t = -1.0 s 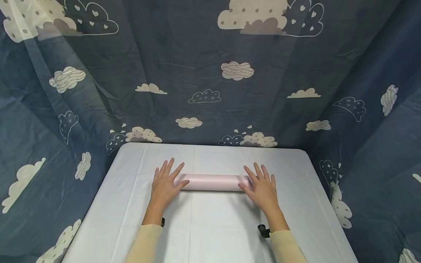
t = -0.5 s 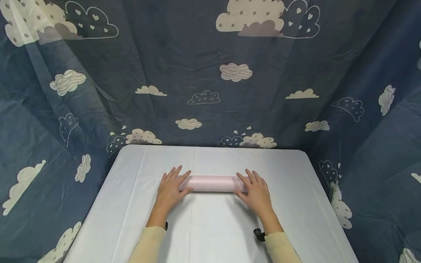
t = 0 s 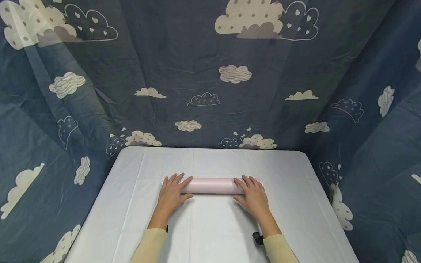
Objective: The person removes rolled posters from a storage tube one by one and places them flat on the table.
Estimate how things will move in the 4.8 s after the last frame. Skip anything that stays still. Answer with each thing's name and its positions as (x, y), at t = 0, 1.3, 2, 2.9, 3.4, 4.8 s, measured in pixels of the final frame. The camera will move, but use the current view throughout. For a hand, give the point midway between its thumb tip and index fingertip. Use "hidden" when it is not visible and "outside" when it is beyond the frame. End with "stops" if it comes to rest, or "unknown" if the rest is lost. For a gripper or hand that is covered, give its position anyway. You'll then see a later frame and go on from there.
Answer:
right hand: (240, 187) (243, 185) (242, 183) (242, 180) (242, 179) (239, 178)

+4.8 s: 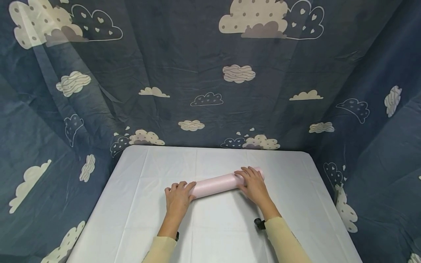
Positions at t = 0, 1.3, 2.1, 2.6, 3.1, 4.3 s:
pink storage tube: (217, 185) (223, 184) (228, 183) (232, 183) stops
left hand: (202, 188) (208, 188) (215, 187) stops
right hand: (242, 178) (234, 175) (228, 179) (225, 183) (225, 186) (222, 188)

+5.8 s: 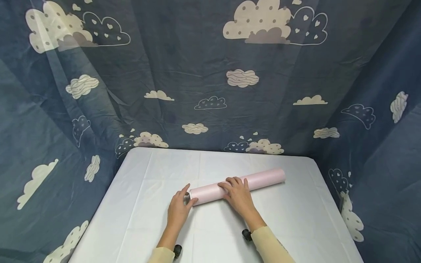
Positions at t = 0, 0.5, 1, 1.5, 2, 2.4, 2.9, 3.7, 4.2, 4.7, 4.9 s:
pink storage tube: (238, 186) (239, 185) (239, 185) (239, 185) (240, 185) (243, 185) (244, 185) (245, 185) (247, 185) stops
right hand: (227, 189) (227, 188) (228, 188) (228, 188) (228, 188) (231, 188) (232, 188) (234, 187) (236, 187) stops

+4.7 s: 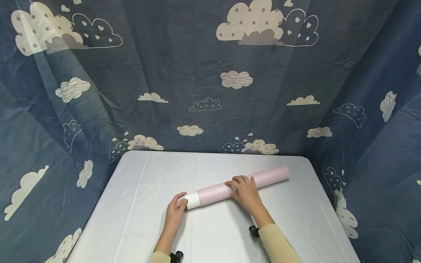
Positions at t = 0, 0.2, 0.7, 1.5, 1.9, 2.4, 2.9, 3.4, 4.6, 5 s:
pink storage tube: (244, 185) (245, 185) (247, 185) (249, 184) (253, 183) (255, 182) (256, 182) (258, 182) (263, 180) (265, 179)
white rolled poster: (193, 201) (193, 201) (194, 201) (195, 200) (196, 199) (198, 199) (198, 198) stops
right hand: (234, 188) (234, 188) (236, 187) (239, 187) (242, 186) (244, 185) (246, 184) (247, 184) (252, 182) (254, 182)

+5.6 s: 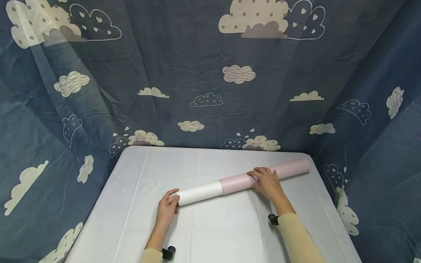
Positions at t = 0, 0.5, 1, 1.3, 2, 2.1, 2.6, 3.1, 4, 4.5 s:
white rolled poster: (199, 194) (197, 194) (196, 194) (194, 194) (192, 196) (192, 197) (191, 197) (190, 197) (186, 199) (185, 199)
left hand: (185, 191) (182, 192) (178, 193) (174, 194) (170, 196) (169, 196) (167, 198) (165, 199) (158, 201) (156, 202)

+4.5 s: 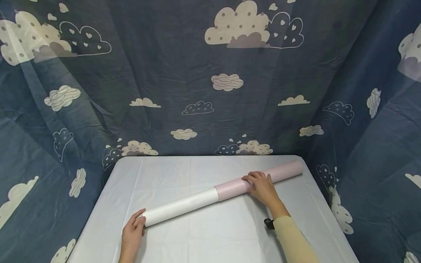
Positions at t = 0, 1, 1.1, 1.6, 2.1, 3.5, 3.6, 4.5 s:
pink storage tube: (261, 180) (261, 180) (261, 180) (260, 180) (261, 180) (266, 191) (266, 192) (266, 196)
white rolled poster: (180, 207) (170, 209) (169, 210) (165, 210) stops
left hand: (151, 211) (130, 216) (128, 217) (123, 215) stops

